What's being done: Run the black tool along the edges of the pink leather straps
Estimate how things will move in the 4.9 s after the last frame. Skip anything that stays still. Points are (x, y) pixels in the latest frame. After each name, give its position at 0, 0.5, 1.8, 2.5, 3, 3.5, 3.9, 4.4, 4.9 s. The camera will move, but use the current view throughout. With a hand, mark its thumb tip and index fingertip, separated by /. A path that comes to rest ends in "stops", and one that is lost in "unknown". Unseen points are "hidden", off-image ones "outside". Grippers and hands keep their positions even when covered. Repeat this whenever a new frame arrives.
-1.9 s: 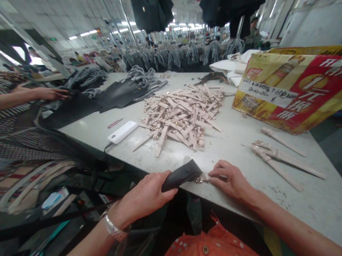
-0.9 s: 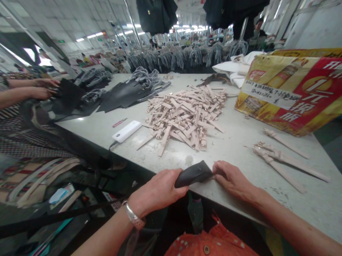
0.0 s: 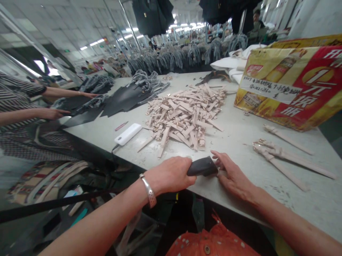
black electric trimmer: (202, 167) (187, 161) (191, 161) (191, 162) (194, 163) (173, 166) (171, 171) (179, 173) (186, 171)
pink leather strap with buckle: (220, 171) (214, 172) (218, 167) (221, 167) (218, 164) (280, 137) (283, 142) stops
pink leather strap with buckle: hidden hidden hidden hidden hidden hidden (201, 138) (213, 166) (216, 166)
left hand: (194, 176)/(189, 174) (182, 172)/(176, 172) (187, 171)/(183, 173) (186, 174)/(183, 174) (189, 175)/(186, 175) (168, 180)/(166, 180) (168, 186)/(166, 185) (174, 190)/(170, 183) (179, 185)/(177, 183)
right hand: (224, 177)/(211, 153) (223, 178)/(211, 153) (221, 176)/(210, 164) (219, 169)/(220, 166) (215, 166)/(214, 163) (269, 137)/(270, 132) (203, 145)/(198, 147) (204, 169)/(200, 167) (212, 170)/(208, 168)

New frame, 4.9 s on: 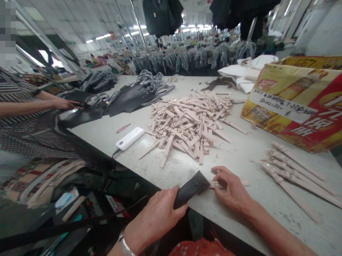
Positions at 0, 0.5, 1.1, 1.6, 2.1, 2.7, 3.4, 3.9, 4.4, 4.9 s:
black electric trimmer: (191, 188) (191, 190) (207, 183) (199, 188) (205, 172) (209, 177) (206, 174) (195, 180) stops
pink leather strap with buckle: (222, 185) (220, 187) (228, 188) (225, 187) (225, 184) (229, 185) (228, 184) (221, 178) (228, 185) (232, 188)
left hand: (184, 205)/(180, 200) (185, 206)/(181, 202) (199, 197)/(195, 196) (190, 202)/(187, 199) (199, 187)/(194, 188) (203, 190)/(197, 191) (201, 186)/(196, 187) (189, 194)/(185, 194) stops
right hand: (218, 188)/(214, 186) (223, 189)/(217, 187) (227, 191)/(223, 187) (227, 190)/(222, 187) (228, 188)/(224, 186) (228, 186)/(223, 184) (227, 187)/(222, 184) (221, 177)/(217, 177) (219, 173)/(214, 177) (214, 174)/(216, 177)

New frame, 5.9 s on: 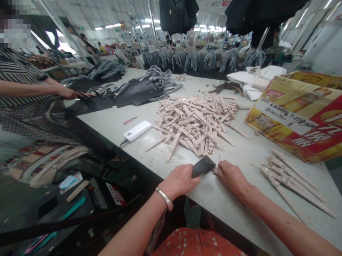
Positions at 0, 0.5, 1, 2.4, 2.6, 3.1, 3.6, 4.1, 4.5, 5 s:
black electric trimmer: (203, 166) (204, 168) (202, 170) (197, 178) (195, 178) (195, 175) (195, 173) (195, 173) (195, 173) (196, 182)
pink leather strap with buckle: (222, 178) (230, 183) (215, 190) (218, 180) (218, 180) (221, 184) (216, 181) (219, 183) (217, 181) (218, 189)
left hand: (198, 178)/(193, 177) (198, 178)/(193, 178) (197, 181)/(192, 180) (189, 190)/(185, 187) (187, 190)/(183, 187) (187, 184)/(183, 181) (187, 181)/(184, 177) (187, 182)/(183, 178) (186, 182)/(184, 177) (184, 189)/(183, 187)
right hand: (219, 169)/(219, 173) (235, 164)/(231, 167) (217, 181)/(222, 184) (217, 182)/(217, 184) (219, 182)/(219, 185) (218, 185)/(217, 183) (215, 181)/(214, 184) (218, 182)/(217, 183) (217, 180)/(217, 183) (221, 189)/(221, 193)

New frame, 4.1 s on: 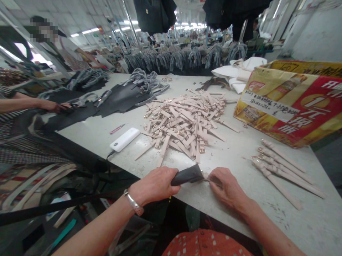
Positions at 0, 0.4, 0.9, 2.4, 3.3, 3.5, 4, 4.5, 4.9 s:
black electric trimmer: (187, 176) (187, 176) (188, 185) (194, 190) (203, 187) (203, 186) (213, 185) (195, 185) (203, 179)
pink leather strap with buckle: (213, 182) (211, 180) (213, 189) (214, 190) (219, 187) (219, 188) (229, 189) (217, 188) (221, 187)
left hand: (178, 187)/(175, 184) (178, 187)/(176, 182) (176, 196)/(175, 193) (183, 197)/(180, 195) (190, 195)/(186, 193) (193, 192)/(189, 191) (203, 195)/(197, 193) (185, 196)/(181, 194) (194, 191)/(189, 188)
right hand: (212, 181)/(211, 182) (210, 179)/(212, 183) (215, 188)/(216, 192) (215, 188)/(215, 191) (218, 185)/(218, 188) (218, 185)/(218, 188) (224, 176)/(222, 180) (229, 188)/(217, 177) (228, 186)/(216, 171)

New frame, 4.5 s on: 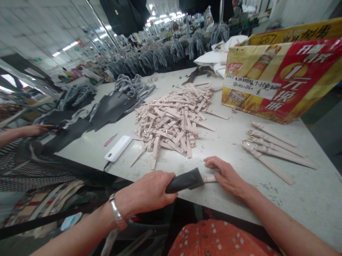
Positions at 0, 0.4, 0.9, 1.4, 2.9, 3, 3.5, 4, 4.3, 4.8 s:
black electric trimmer: (185, 181) (192, 174) (183, 182) (184, 183) (174, 186) (174, 185) (177, 190) (185, 187) (186, 186) (182, 184)
pink leather strap with buckle: hidden hidden hidden hidden hidden (209, 129) (213, 178) (214, 180) (214, 181) (217, 179)
left hand: (174, 194)/(172, 192) (184, 187)/(181, 185) (173, 196)/(171, 194) (174, 197)/(174, 194) (167, 204)/(168, 197) (167, 202)/(168, 196) (170, 207)/(168, 201) (178, 201)/(176, 198) (177, 200)/(176, 199) (175, 199)/(173, 199)
right hand: (222, 178)/(207, 169) (220, 175)/(205, 164) (223, 178)/(218, 171) (212, 187)/(213, 186) unknown

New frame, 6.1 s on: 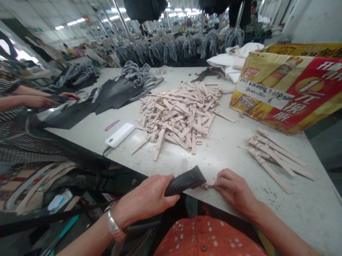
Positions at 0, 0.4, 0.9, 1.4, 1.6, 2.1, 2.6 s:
black electric trimmer: (185, 181) (194, 190) (200, 179) (202, 181) (204, 176) (191, 182) (196, 179)
left hand: (176, 195)/(172, 194) (183, 203)/(181, 200) (191, 194)/(186, 193) (192, 193)/(186, 191) (195, 188)/(189, 188) (183, 195)/(178, 195) (185, 191)/(181, 192)
right hand: (217, 185)/(216, 190) (219, 188)/(217, 188) (223, 188)/(216, 174) (221, 187)/(216, 173) (221, 186)/(217, 170) (221, 187)/(218, 185) (221, 187)/(221, 189)

